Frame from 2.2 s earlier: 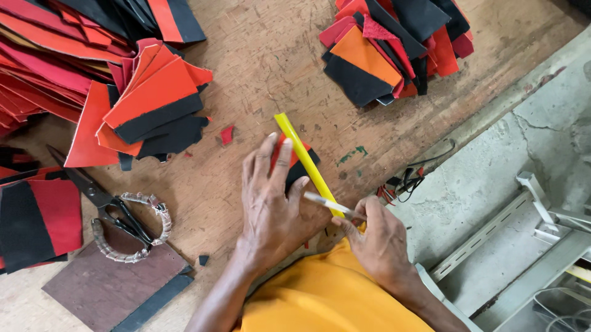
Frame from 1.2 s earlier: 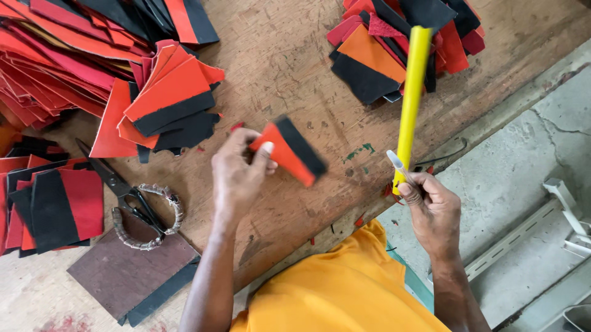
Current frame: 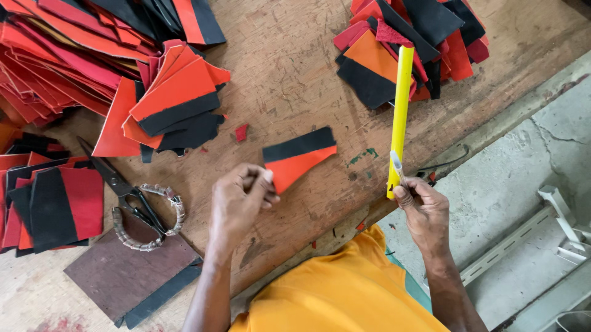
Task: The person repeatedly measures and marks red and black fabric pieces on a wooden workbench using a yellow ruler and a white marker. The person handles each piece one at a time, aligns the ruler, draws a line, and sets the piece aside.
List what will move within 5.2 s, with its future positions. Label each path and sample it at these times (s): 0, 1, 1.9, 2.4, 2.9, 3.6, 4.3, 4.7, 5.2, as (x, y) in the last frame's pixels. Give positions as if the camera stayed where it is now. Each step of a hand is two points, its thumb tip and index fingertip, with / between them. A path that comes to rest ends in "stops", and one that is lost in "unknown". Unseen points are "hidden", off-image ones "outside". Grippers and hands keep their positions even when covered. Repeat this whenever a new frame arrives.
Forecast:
yellow ruler: (400, 120) (324, 180) (328, 176) (328, 176) (328, 175) (327, 172) stops
white marker pen: (400, 171) (339, 222) (334, 218) (330, 218) (331, 217) (396, 205) (383, 199) (382, 192) (378, 139)
red and black tapered fabric piece: (297, 158) (320, 160) (315, 160) (316, 160) (315, 161) (312, 158) stops
left hand: (266, 175)/(271, 176) (313, 177)/(305, 149) (324, 185)/(323, 142) (325, 184)/(323, 142) (328, 184)/(322, 143) (323, 184)/(320, 140) stops
right hand: (397, 191)/(395, 184) (343, 237)/(341, 233) (339, 234)/(337, 231) (336, 234)/(336, 232) (336, 234)/(336, 232) (366, 210)/(366, 203) (351, 199)/(354, 192) (348, 190)/(352, 185) (347, 137)/(349, 133)

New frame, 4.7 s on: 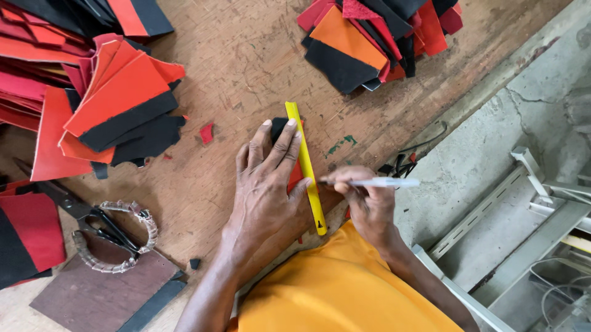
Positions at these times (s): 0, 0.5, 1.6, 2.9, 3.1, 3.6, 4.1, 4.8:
yellow ruler: (307, 169) (307, 170) (308, 168) (310, 172) (310, 165) (402, 71) (373, 61) (368, 53)
white marker pen: (371, 183) (362, 129) (360, 120) (336, 216) (330, 212) (413, 152) (390, 135) (393, 140)
red and black tapered fabric piece: (290, 155) (291, 158) (292, 155) (295, 161) (294, 161) (294, 161) (294, 161) (302, 162)
left hand: (308, 183)/(298, 133) (307, 186)/(297, 133) (306, 184)/(298, 134) (304, 175)/(295, 133) (263, 152)/(256, 121) (253, 153)/(248, 126) (256, 154)/(250, 126) (305, 164)/(283, 144)
right hand: (337, 185)/(339, 178) (329, 130)/(331, 124) (326, 123)/(328, 120) (333, 229)/(344, 230) (323, 235)/(330, 237) (395, 169)/(389, 169) (372, 151)/(367, 154) (372, 149)/(370, 153)

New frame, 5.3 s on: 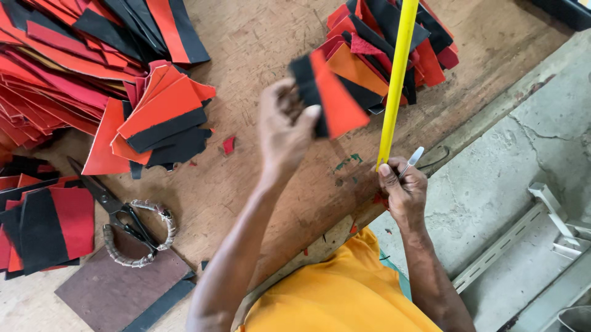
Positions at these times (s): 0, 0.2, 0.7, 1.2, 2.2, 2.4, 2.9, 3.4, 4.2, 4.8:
yellow ruler: (397, 78) (393, 80) (376, 80) (369, 81) (351, 123) (348, 126) (351, 123) stops
white marker pen: (411, 162) (411, 163) (398, 161) (393, 158) (376, 178) (373, 180) (377, 176) stops
red and black tapered fabric piece: (326, 95) (348, 72) stops
red fabric piece with narrow black stripe: (165, 113) (165, 113) (165, 113) (153, 129) (286, 145) (287, 145) (291, 146) (298, 163) (280, 158) (281, 160)
left hand: (316, 108)/(293, 81) (360, 127)/(320, 74) (209, 118)/(186, 82) (181, 127)/(163, 123) (264, 133)/(268, 129) (253, 129)/(268, 127) (271, 139)/(272, 129) (281, 144)/(280, 134) (172, 144)/(182, 129) (275, 177)/(268, 146)
right hand: (383, 167)/(379, 169) (382, 166)/(378, 169) (373, 165)/(369, 168) (368, 162)/(364, 166) (363, 195)/(356, 200) (359, 197)/(353, 203) (363, 194)/(355, 198) stops

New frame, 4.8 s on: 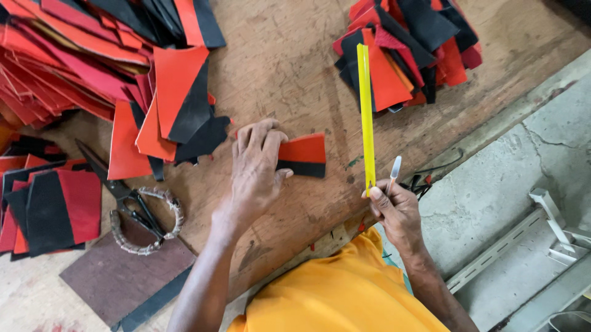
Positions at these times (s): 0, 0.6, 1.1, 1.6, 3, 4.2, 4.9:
yellow ruler: (367, 120) (391, 111) (350, 116) (352, 117) (364, 144) (319, 175) (322, 173)
white marker pen: (393, 174) (411, 175) (375, 171) (375, 172) (389, 197) (345, 223) (341, 220)
red fabric piece with narrow black stripe: (297, 156) (369, 82) stops
red and black angular fabric piece: (183, 92) (183, 92) (183, 92) (180, 82) (303, 150) (313, 155) (314, 158)
left hand: (290, 173)/(286, 141) (363, 72)/(383, 57) (169, 94)/(154, 63) (178, 103)/(158, 43) (287, 159)/(265, 124) (315, 189)/(310, 130) (312, 193)/(318, 133)
right hand: (375, 191)/(368, 196) (389, 192)/(380, 195) (361, 192)/(355, 196) (361, 192)/(356, 198) (374, 213)/(367, 218) (336, 237)/(332, 247) (331, 236)/(327, 247)

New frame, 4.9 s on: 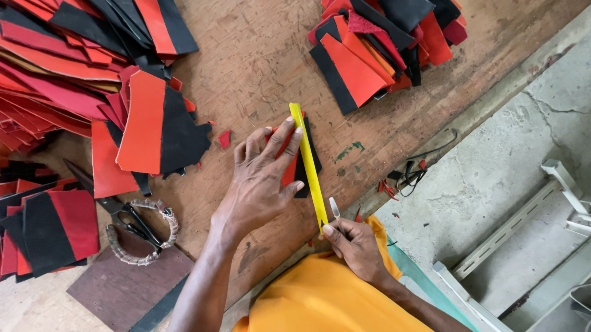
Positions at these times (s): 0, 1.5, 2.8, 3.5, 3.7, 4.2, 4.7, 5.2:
white marker pen: (336, 213) (334, 216) (357, 209) (365, 177) (361, 180) (346, 118) (340, 109) (351, 145)
right hand: (327, 229)/(324, 241) (323, 233)/(320, 245) (353, 225)/(344, 241) (325, 179)/(332, 175) (322, 179)/(328, 176) (305, 123)/(310, 121) (302, 109)/(309, 110) (311, 149)/(316, 149)

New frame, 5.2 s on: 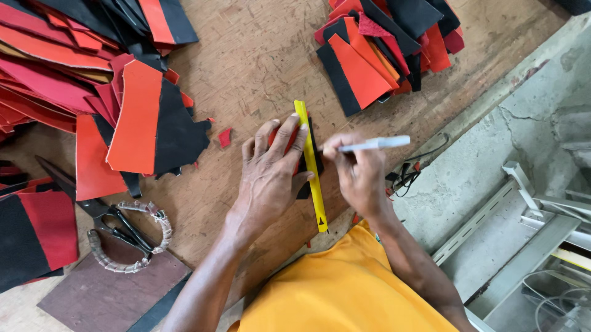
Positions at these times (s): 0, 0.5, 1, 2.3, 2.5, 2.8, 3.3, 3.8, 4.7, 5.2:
yellow ruler: (311, 166) (325, 157) (353, 151) (305, 198) (309, 192) (311, 192) stops
white marker pen: (366, 145) (323, 210) (364, 200) (322, 249) (326, 240) (326, 239) (331, 236) stops
red and black angular fabric piece: (299, 157) (298, 159) (287, 164) (292, 162) (289, 160) (284, 159) stops
left hand: (309, 181)/(302, 126) (301, 171)/(273, 114) (266, 163)/(237, 132) (291, 175)/(284, 139) (289, 173)/(285, 145) (289, 180)/(296, 155) (284, 180)/(300, 158) (285, 180)/(302, 157) (302, 181)/(302, 155) (311, 184)/(303, 154)
right hand: (326, 147)/(330, 147) (328, 230)/(333, 231) (373, 214)/(371, 222) (332, 252)/(331, 255) (332, 247)/(333, 253) (331, 247)/(332, 254) (332, 248)/(339, 257) (329, 248)/(336, 258) (332, 247)/(339, 258) (338, 243)/(337, 250)

